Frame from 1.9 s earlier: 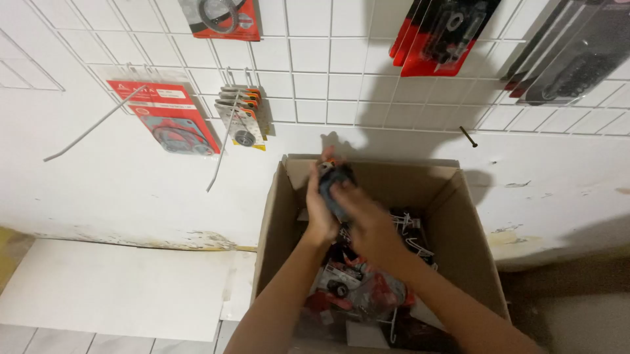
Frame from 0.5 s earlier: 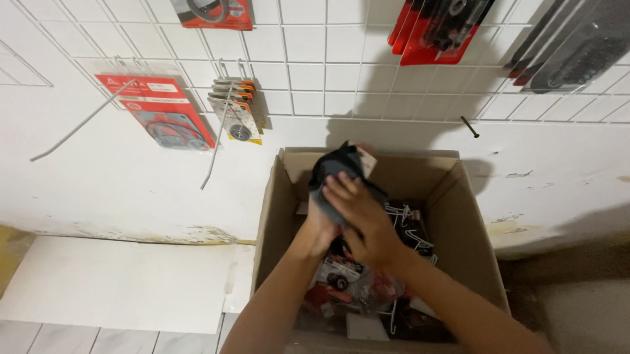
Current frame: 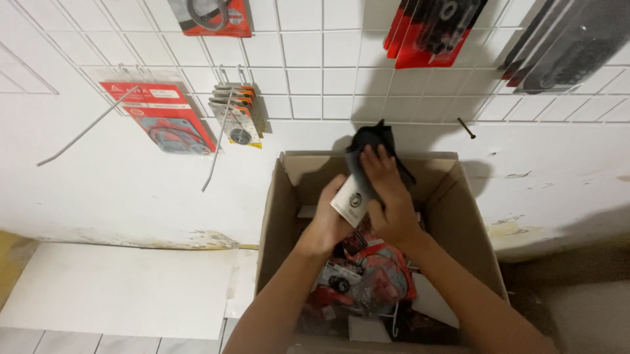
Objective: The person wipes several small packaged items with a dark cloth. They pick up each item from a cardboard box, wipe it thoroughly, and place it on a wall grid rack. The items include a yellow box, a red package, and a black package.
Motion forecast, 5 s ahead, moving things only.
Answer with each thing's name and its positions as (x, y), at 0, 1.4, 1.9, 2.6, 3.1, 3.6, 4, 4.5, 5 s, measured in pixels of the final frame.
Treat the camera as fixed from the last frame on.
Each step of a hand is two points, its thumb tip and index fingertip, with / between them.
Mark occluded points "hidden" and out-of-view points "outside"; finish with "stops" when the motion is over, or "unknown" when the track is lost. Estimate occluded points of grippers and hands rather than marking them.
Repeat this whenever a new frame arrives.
dark grey cloth: (372, 157) (324, 199) (327, 190) (354, 166) (324, 199) (328, 192) (324, 197) (335, 179) (368, 158)
small white and yellow package with black ring: (353, 197) (352, 178) (356, 171) (344, 200) (360, 178) (361, 174) (359, 175) (365, 171) (349, 196)
left hand: (350, 182)/(349, 189) (341, 174)/(346, 177) (353, 181)/(348, 181) (346, 182)/(354, 182) (346, 180)/(355, 179) (346, 176)/(357, 174) (353, 177)/(374, 167) (346, 177)/(358, 173) (341, 175)/(348, 177)
right hand: (374, 197)/(359, 156) (342, 231)/(316, 204) (344, 223)/(319, 197) (359, 212)/(338, 182) (344, 230)/(317, 208) (345, 230)/(321, 204) (343, 228)/(315, 208) (350, 220)/(323, 197) (365, 202)/(345, 169)

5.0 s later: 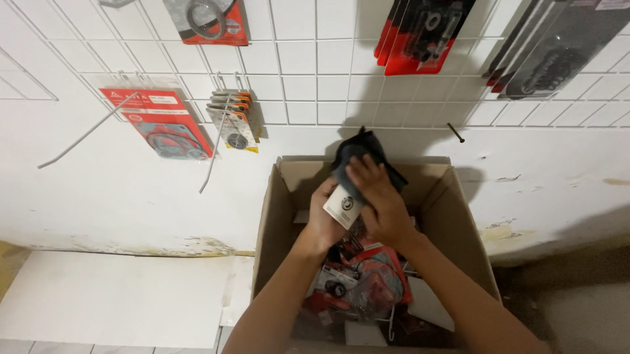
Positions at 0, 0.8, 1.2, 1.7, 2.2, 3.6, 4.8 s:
dark grey cloth: (362, 164) (341, 174) (327, 191) (352, 167) (352, 165) (334, 184) (359, 166)
small white and yellow package with black ring: (345, 202) (334, 208) (355, 177) (338, 205) (345, 200) (345, 170) (350, 201)
left hand: (337, 182)/(344, 183) (320, 192)/(344, 184) (317, 186)/(345, 173) (318, 189)/(351, 167) (336, 183)/(345, 180) (313, 159)/(348, 161) (318, 166)/(349, 175)
right hand: (360, 206)/(340, 175) (348, 218)/(326, 192) (344, 225)/(317, 203) (348, 210)/(333, 182) (358, 198)/(343, 163) (334, 208)/(332, 176) (354, 197)/(345, 172)

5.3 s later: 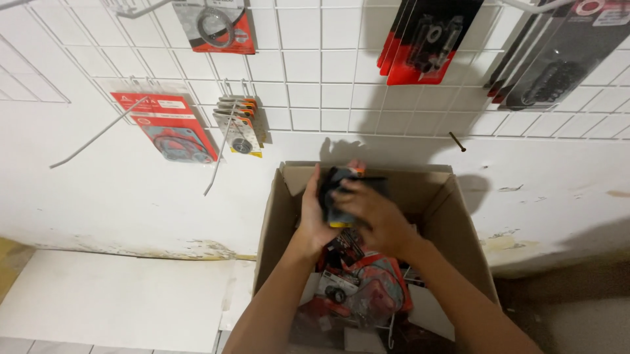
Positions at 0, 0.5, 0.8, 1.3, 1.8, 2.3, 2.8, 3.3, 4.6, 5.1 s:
dark grey cloth: (345, 194) (350, 214) (377, 183) (352, 185) (360, 174) (344, 209) (378, 185) (348, 187) (363, 199) (349, 204)
small white and yellow package with black ring: (344, 212) (328, 184) (338, 189) (343, 208) (349, 202) (316, 181) (336, 184) (341, 208) hidden hidden
left hand: (313, 159)/(350, 167) (310, 164)/(333, 159) (322, 167)/(341, 162) (332, 170)/(353, 175) (329, 170)/(350, 176) (282, 156)/(314, 149) (309, 160)/(334, 161) (327, 168)/(350, 172) (356, 178)/(365, 186) (342, 179)/(357, 185)
right hand: (360, 218)/(342, 206) (365, 221)/(351, 211) (375, 185)/(375, 186) (348, 207)/(342, 178) (356, 204)/(349, 177) (339, 225)/(334, 207) (381, 183)/(382, 169) (345, 206)/(341, 179) (353, 196)/(364, 164) (345, 209)/(351, 179)

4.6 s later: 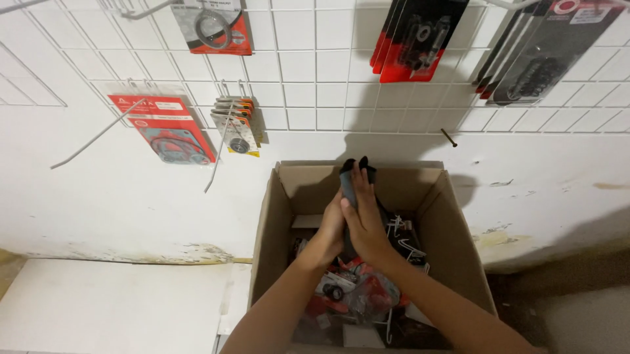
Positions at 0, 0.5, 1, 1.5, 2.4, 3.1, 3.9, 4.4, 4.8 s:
dark grey cloth: (354, 197) (341, 202) (344, 199) (343, 204) (348, 199) (347, 197) (351, 195) (361, 216) (352, 266)
small white and yellow package with black ring: hidden hidden hidden hidden hidden hidden (337, 202) (324, 183) (323, 186)
left hand: (348, 176)/(357, 185) (334, 177)/(349, 184) (338, 181)/(347, 179) (335, 180)/(351, 184) (341, 172)/(359, 190) (347, 186)/(344, 179) (322, 169)/(347, 177) (300, 155)/(324, 161) (313, 160)/(328, 161)
right hand: (345, 194)/(356, 162) (337, 206)/(343, 177) (338, 202)/(342, 167) (335, 210)/(338, 175) (341, 202)/(345, 168) (339, 197)/(342, 167) (343, 203)/(331, 183) (351, 195)/(346, 184) (356, 224)/(355, 227)

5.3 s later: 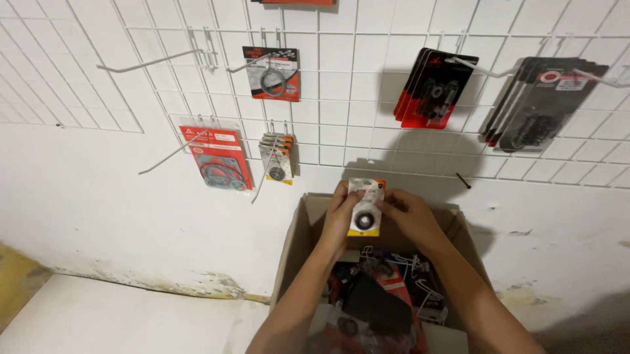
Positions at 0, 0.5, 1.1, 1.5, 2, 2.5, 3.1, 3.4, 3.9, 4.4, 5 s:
dark grey cloth: (376, 303) (376, 303) (376, 303) (376, 303) (376, 303) (376, 303) (376, 303) (376, 303) (373, 313) (393, 247) (391, 246)
small white and yellow package with black ring: (365, 207) (311, 225) (254, 220) (259, 210) (270, 181) (273, 171) stops
left hand: (364, 195)/(362, 195) (306, 217)/(307, 213) (237, 210)/(234, 201) (246, 199)/(242, 191) (257, 166)/(254, 160) (262, 155)/(256, 151) (273, 184)/(260, 182) (308, 194)/(295, 192) (336, 230)/(328, 229) (364, 224)/(358, 221) (359, 289)/(362, 284)
right hand: (375, 204)/(376, 204) (324, 225)/(327, 217) (266, 212)/(266, 208) (270, 202)/(272, 199) (279, 170)/(282, 168) (281, 160)/(284, 158) (309, 205)/(313, 203) (349, 259)/(354, 255) (376, 310)/(377, 290) (384, 237)/(397, 228) (395, 243)/(397, 233)

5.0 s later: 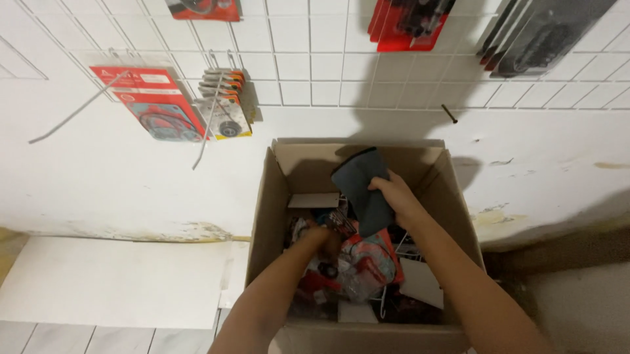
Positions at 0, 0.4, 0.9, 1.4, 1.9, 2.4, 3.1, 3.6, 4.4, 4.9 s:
dark grey cloth: (364, 189) (359, 190) (359, 185) (359, 177) (343, 169) (336, 159) (340, 161) (343, 156) (375, 139) (366, 145)
red package in clear plastic bag: (361, 273) (361, 273) (366, 263) (345, 236) (333, 189) (328, 184) (337, 190) (337, 186) (350, 173) (346, 181)
left hand: (334, 233)/(337, 227) (334, 266)/(334, 241) (363, 244)/(361, 239) (356, 225)/(356, 224) (325, 153)/(342, 151) (321, 156)/(337, 150) (325, 137)/(352, 145) (320, 145)/(350, 155) (334, 145)/(359, 160) (333, 144)/(355, 157)
right hand: (369, 187)/(370, 174) (362, 188)/(363, 173) (364, 187)/(367, 168) (371, 184)/(375, 162) (346, 183)/(348, 168) (334, 183)/(337, 167) (338, 186)/(347, 180) (342, 175)/(349, 174) (366, 162)/(370, 153) (354, 170)/(358, 162)

